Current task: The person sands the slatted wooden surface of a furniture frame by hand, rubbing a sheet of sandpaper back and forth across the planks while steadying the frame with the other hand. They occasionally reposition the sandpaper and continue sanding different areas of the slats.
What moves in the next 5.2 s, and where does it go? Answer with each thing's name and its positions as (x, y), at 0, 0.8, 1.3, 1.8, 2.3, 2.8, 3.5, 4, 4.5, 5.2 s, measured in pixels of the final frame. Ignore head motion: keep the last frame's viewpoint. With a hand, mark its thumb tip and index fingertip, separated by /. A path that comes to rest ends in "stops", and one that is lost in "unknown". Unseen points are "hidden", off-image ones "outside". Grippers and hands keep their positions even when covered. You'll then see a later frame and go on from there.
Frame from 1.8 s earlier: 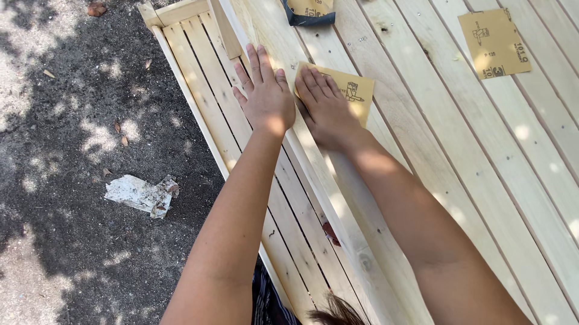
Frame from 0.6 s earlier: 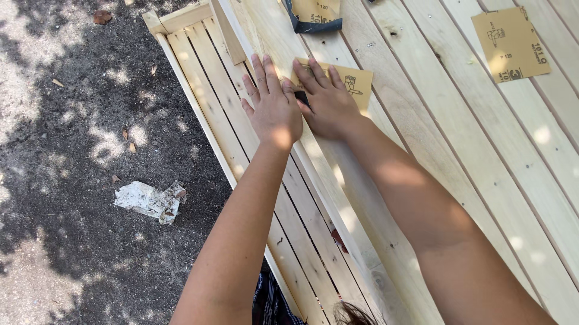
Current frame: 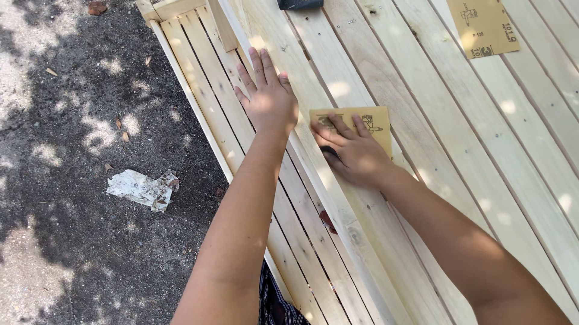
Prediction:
tan sandpaper sheet: (352, 136) (346, 121) (380, 188) (365, 170) (345, 117) (363, 153) (352, 137) (351, 124) (348, 128) (354, 116)
left hand: (282, 67)/(260, 42) (299, 87)/(273, 61) (308, 106)/(281, 79) (307, 119)/(285, 91) (311, 121)/(287, 95) (298, 91)/(276, 64) (307, 88)/(284, 60) (316, 90)/(310, 57) (323, 84)/(329, 57) (327, 82)/(337, 57)
right hand: (325, 156)/(309, 132) (312, 132)/(302, 107) (350, 210)/(336, 183) (338, 191)/(325, 159) (305, 121)/(299, 88) (329, 168)/(321, 136) (318, 144)/(323, 113) (309, 115)/(323, 89) (313, 112)/(327, 93) (320, 86)/(351, 71)

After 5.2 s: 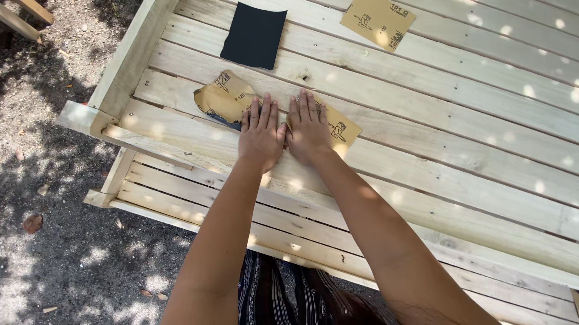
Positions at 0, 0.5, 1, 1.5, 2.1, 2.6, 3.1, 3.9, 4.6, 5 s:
tan sandpaper sheet: (325, 127) (336, 141) (334, 144) (333, 146) (339, 166) (346, 165) (352, 169) (360, 141) (341, 149) (342, 129)
left hand: (285, 123)/(274, 98) (292, 129)/(291, 103) (293, 131)/(293, 106) (293, 132)/(292, 107) (292, 134)/(291, 108) (293, 137)/(292, 111) (299, 142)/(299, 116) (302, 137)/(299, 111) (297, 126)/(295, 100) (297, 123)/(296, 99)
right hand: (283, 129)/(293, 99) (294, 136)/(306, 111) (294, 141)/(311, 116) (293, 144)/(306, 117) (297, 165)/(309, 136) (307, 166)/(317, 138) (318, 170)/(329, 142) (319, 123)/(340, 104) (300, 140)/(320, 116) (300, 113)/(320, 91)

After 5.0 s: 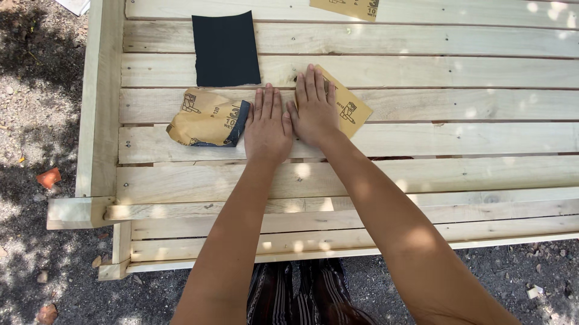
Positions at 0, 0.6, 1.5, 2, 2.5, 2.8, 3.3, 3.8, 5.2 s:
tan sandpaper sheet: (334, 106) (341, 127) (338, 126) (416, 127) (447, 135) (335, 131) (444, 134) (429, 132) (375, 127)
left hand: (287, 114)/(276, 89) (287, 113)/(275, 90) (285, 113)/(273, 91) (285, 114)/(272, 91) (282, 113)/(269, 91) (281, 112)/(268, 90) (287, 123)/(272, 97) (290, 130)/(273, 105) (286, 125)/(276, 103)
right hand: (286, 104)/(298, 73) (305, 137)/(314, 104) (302, 133)/(310, 102) (376, 115)/(395, 92) (411, 123)/(423, 100) (301, 143)/(302, 115) (408, 118)/(435, 95) (394, 130)/(399, 107) (368, 157)/(364, 151)

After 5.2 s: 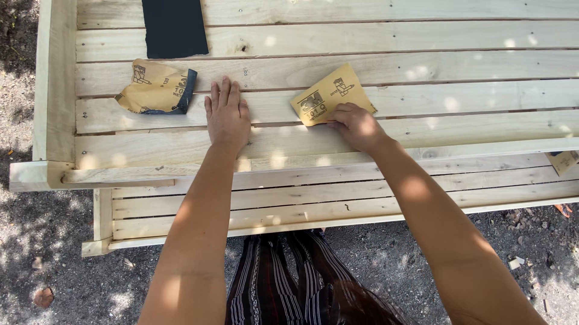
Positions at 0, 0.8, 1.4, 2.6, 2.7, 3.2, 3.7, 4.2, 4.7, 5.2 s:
tan sandpaper sheet: (333, 96) (325, 98) (289, 107) (294, 96) (353, 85) (299, 103) (292, 104) (389, 101) (423, 101) (351, 101)
right hand: (328, 126)/(324, 120) (322, 124)/(319, 118) (285, 137)/(270, 129) (276, 111)/(270, 84) (326, 93)/(331, 64) (277, 111)/(280, 84) (265, 120)/(268, 91) (357, 94)/(385, 76) (391, 92)/(411, 80) (320, 102)/(321, 81)

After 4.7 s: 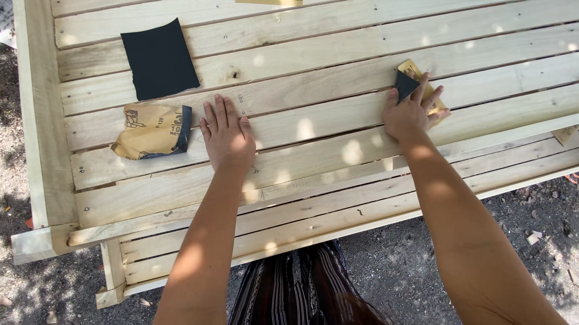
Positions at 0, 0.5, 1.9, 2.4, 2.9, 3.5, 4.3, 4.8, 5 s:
tan sandpaper sheet: (421, 94) (349, 104) (364, 103) (344, 110) (359, 97) (405, 97) (382, 97) (421, 90) (321, 95)
right hand: (387, 89)/(405, 74) (318, 111)/(316, 89) (358, 95)/(374, 70) (303, 126)/(326, 87) (332, 81)/(366, 65) (376, 91)/(399, 73) (347, 93)/(371, 71) (393, 77)/(416, 66) (291, 110)/(291, 83)

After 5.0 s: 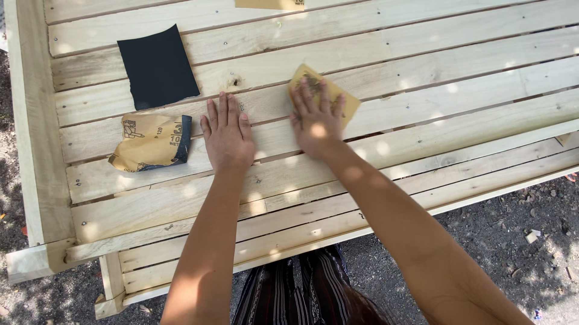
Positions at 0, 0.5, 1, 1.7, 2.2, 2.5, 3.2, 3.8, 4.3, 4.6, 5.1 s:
tan sandpaper sheet: (323, 99) (426, 85) (356, 103) (392, 99) (398, 91) (407, 95) (404, 93) (410, 94) (404, 93) (355, 103) (330, 105)
left hand: (243, 116)/(230, 95) (246, 114)/(230, 94) (246, 115)/(229, 94) (321, 107)/(302, 83) (317, 103)/(298, 79) (315, 101)/(297, 77) (313, 99)/(294, 75) (313, 99)/(295, 75) (312, 96)/(294, 75) (294, 91)/(276, 75) (246, 112)/(227, 96)
right hand: (293, 115)/(292, 87) (403, 93)/(424, 74) (350, 120)/(355, 95) (374, 117)/(374, 91) (374, 115)/(366, 91) (383, 119)/(370, 99) (376, 117)/(364, 97) (379, 116)/(365, 98) (371, 120)/(362, 94) (332, 126)/(321, 98) (304, 133)/(295, 103)

